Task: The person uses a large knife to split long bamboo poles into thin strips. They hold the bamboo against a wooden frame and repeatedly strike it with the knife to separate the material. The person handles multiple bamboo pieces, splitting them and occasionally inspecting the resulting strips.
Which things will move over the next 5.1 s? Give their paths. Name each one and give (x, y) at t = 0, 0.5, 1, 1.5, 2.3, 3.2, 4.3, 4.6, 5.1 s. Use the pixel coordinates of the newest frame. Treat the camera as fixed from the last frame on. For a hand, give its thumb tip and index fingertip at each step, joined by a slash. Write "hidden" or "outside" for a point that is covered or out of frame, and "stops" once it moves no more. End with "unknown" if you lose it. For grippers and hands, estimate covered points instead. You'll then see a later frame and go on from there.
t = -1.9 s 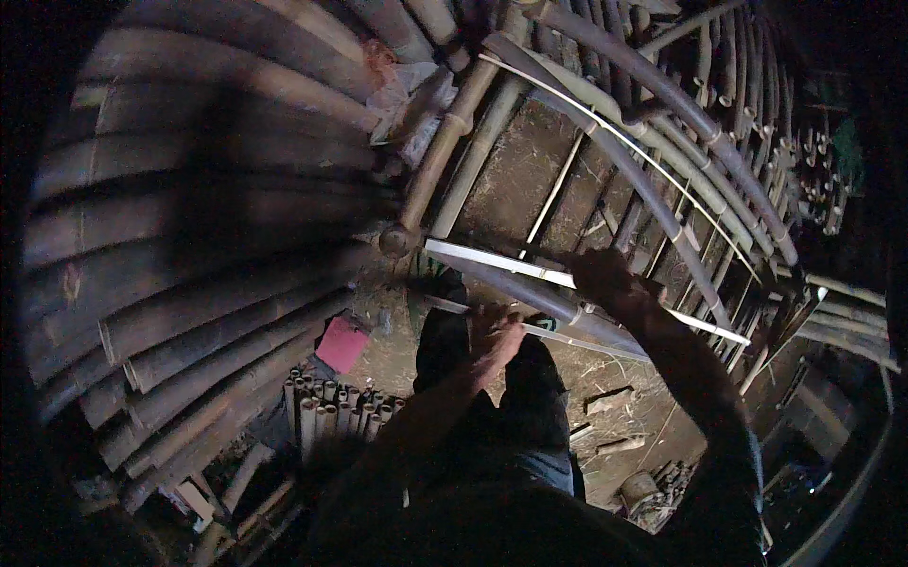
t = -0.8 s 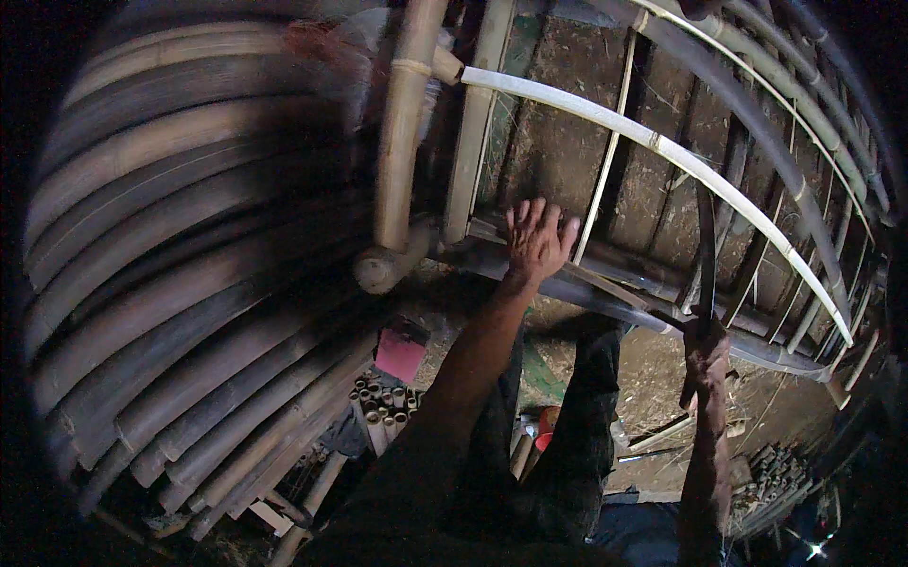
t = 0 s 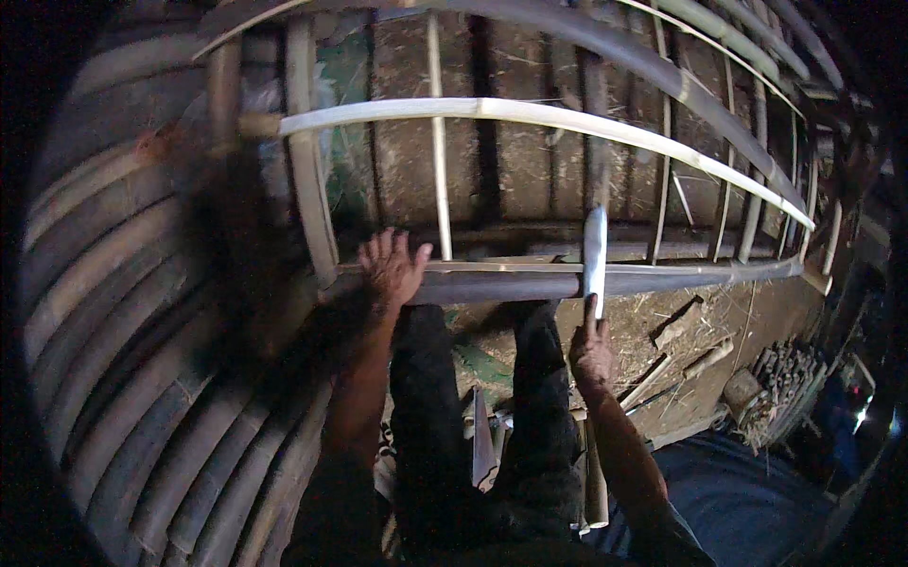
large knife: (594, 276) (694, 292) (744, 312) (809, 281) (788, 241) (731, 402) (829, 466) (840, 478) hidden
long thin bamboo strip: (681, 26) (681, 26) (681, 26) (681, 26) (681, 26) (666, 35) (842, 493) hidden hidden
dark-skinned bamboo strip: (567, 266) (681, 265) (731, 262) (757, 262) (752, 261) (750, 270) stops
left hand: (423, 248)/(402, 232) (635, 289)/(630, 253) (644, 281)/(635, 243) (703, 306)/(702, 260) (699, 309)/(702, 266) (644, 38)/(634, 11) (804, 508)/(792, 500) (824, 505)/(815, 504) unknown
right hand: (579, 331)/(595, 297) (677, 323)/(687, 321) (724, 341)/(741, 329) (811, 309)/(814, 306) (796, 263)/(796, 263) (714, 427)/(715, 427) (830, 472)/(824, 461) (816, 501)/(814, 497) (831, 511)/(821, 507)

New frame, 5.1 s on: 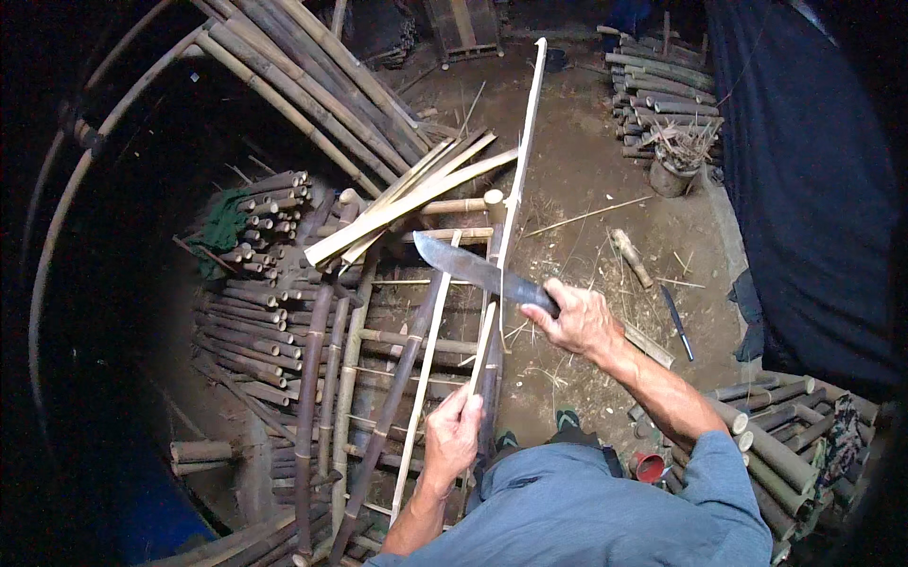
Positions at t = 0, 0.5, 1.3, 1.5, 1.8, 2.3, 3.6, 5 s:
large knife: (497, 279) (527, 262) (632, 153) (588, 204) (703, 97) (530, 293) (663, 156) (540, 291)
long thin bamboo strip: (505, 255) (536, 289) (565, 321) (558, 310) (539, 306) (554, 268) (601, 320) (540, 330)
left hand: (478, 400)/(478, 384) (474, 462)/(475, 444) (461, 510)/(465, 509) (456, 506)/(460, 506) (455, 493)/(463, 496) (520, 377)/(526, 392) (472, 517)/(483, 506) (511, 421)/(521, 427)
right hand: (525, 312)/(551, 301) (561, 298)/(584, 292) (656, 180)/(675, 180) (628, 224)/(638, 210) (713, 131)/(716, 154) (559, 334)/(589, 327) (686, 190)/(701, 199) (567, 323)/(597, 316)

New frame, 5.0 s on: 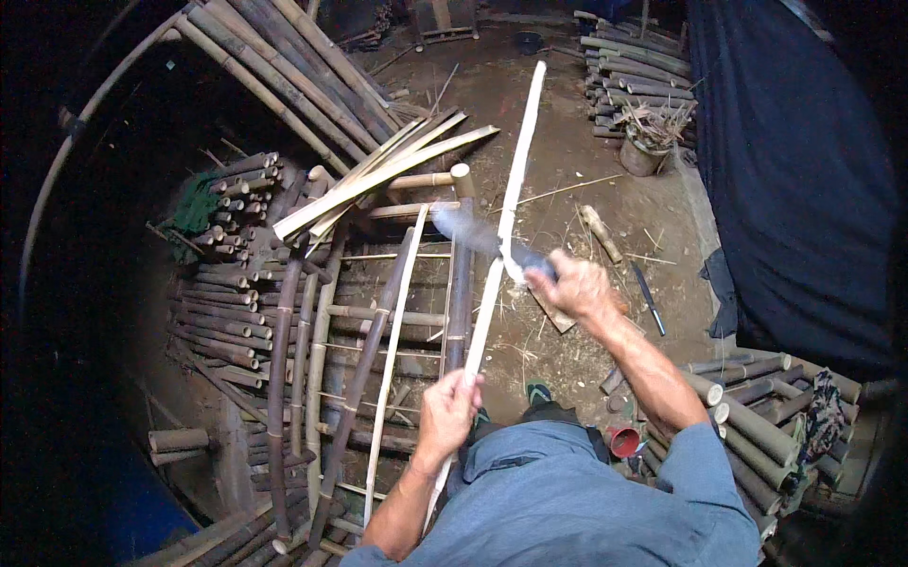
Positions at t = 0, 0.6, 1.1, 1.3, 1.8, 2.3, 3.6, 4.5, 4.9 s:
large knife: (499, 247) (494, 265) (511, 241) (505, 239) (521, 228) (535, 240) (682, 167) (587, 202) (684, 166)
long thin bamboo strip: (495, 276) (507, 281) (513, 277) (512, 274) (531, 273) (532, 270) (521, 285) (572, 265) (580, 304)
left hand: (471, 376)/(483, 384) (476, 382)/(485, 388) (477, 395)/(485, 402) (473, 408)/(482, 412) (478, 418)/(486, 419) (466, 429)/(476, 427) (435, 447)/(437, 443) (493, 422)/(492, 409) (450, 488)/(445, 479)
right hand: (527, 278)/(558, 272) (518, 302)/(546, 299) (518, 306)/(548, 295) (533, 272)/(558, 271) (550, 261)/(573, 259) (563, 257)/(587, 243) (683, 180)/(685, 204) (608, 231)/(622, 234) (682, 171)/(687, 188)

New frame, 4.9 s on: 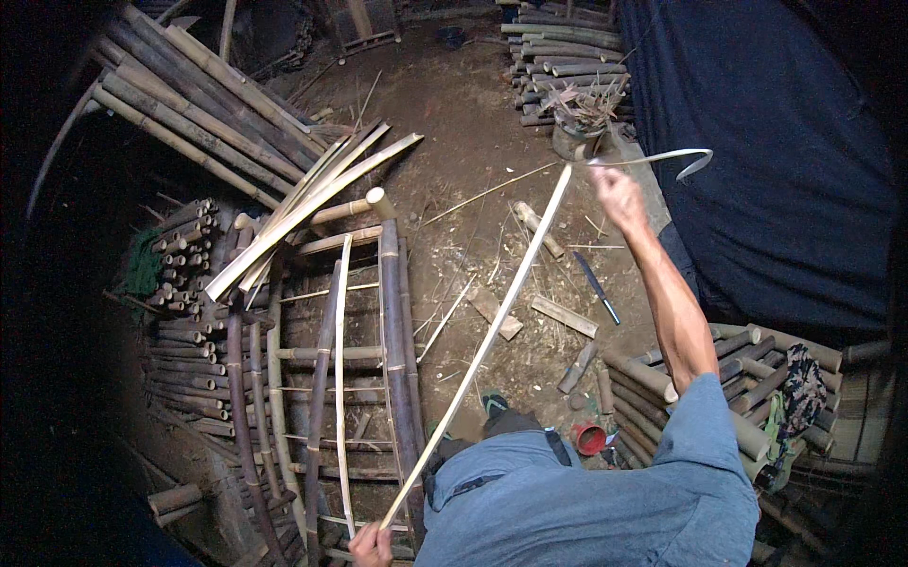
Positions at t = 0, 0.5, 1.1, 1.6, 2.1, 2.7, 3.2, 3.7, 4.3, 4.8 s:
large knife: (592, 163) (440, 271) (508, 177) (505, 205) (387, 286) (447, 236) (414, 320) (570, 219) (459, 274) (505, 323)
long thin bamboo strip: (490, 337) (470, 271) (460, 336) (438, 341) (383, 339) (428, 357) (422, 356) (444, 348) (454, 359) (249, 236)
left hand: (384, 533)/(379, 525) (424, 445)/(432, 433) (368, 522)/(371, 511) (369, 518)/(377, 518) (376, 387)/(395, 390) (390, 474)/(402, 469) (385, 480)/(395, 477) (392, 476)/(404, 475) (407, 464)/(425, 471) (275, 310)/(289, 305)
right hand: (587, 172)/(600, 187) (478, 315)/(506, 302) (534, 214)/(563, 217) (483, 234)/(488, 249) (408, 330)/(448, 320) (478, 274)/(512, 271) (461, 313)/(492, 304) (538, 236)/(547, 257) (502, 284)/(525, 281) (500, 332)/(501, 350)

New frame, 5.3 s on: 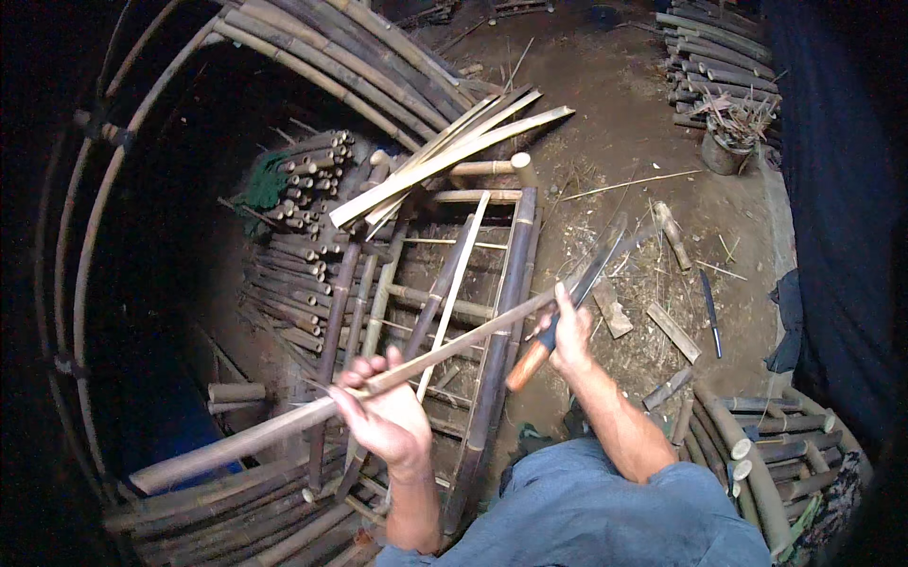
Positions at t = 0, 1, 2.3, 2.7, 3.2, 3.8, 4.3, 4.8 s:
large knife: (575, 295) (465, 302) (667, 94) (730, 82) (527, 322) (581, 206) (637, 132) (680, 68)
long thin bamboo strip: (418, 364) (491, 252) (601, 253) (604, 249) (574, 217) (591, 228) (625, 222) (625, 227)
left hand: (334, 384)/(369, 375) (456, 364)/(465, 355) (470, 475)/(471, 475) (452, 464)/(451, 466) (540, 329)/(547, 351) (510, 407)/(520, 384) (502, 432)/(516, 413) (453, 464)/(452, 481)
right hand: (561, 284)/(556, 300) (487, 334)/(520, 327) (688, 117)/(709, 124) (735, 98)/(757, 125) (568, 338)/(594, 321) (617, 247)/(636, 243) (663, 174)/(685, 180) (712, 113)/(727, 116)

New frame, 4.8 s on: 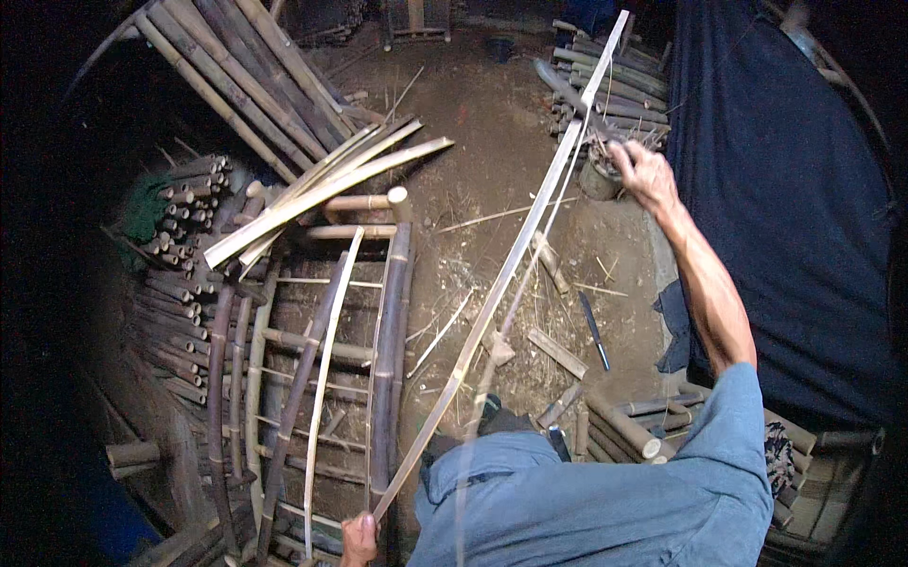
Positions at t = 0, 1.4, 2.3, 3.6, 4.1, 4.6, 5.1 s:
large knife: (585, 111) (589, 195) (456, 313) (591, 163) (532, 204) (482, 281) (579, 165)
long thin bamboo strip: (511, 266) (530, 278) (481, 255) (488, 316) (477, 260) (509, 264) (513, 298)
left hand: (371, 521)/(375, 537) (399, 500)/(401, 482) (447, 396)/(442, 381) (390, 494)/(389, 491) (412, 439)/(414, 417) (440, 436)/(440, 414) (420, 489)/(423, 466)
right hand: (611, 155)/(625, 157) (552, 214)/(548, 229) (496, 315)/(527, 299) (603, 202)/(625, 212) (560, 256)/(580, 252) (529, 291)/(551, 284) (604, 198)/(621, 211)

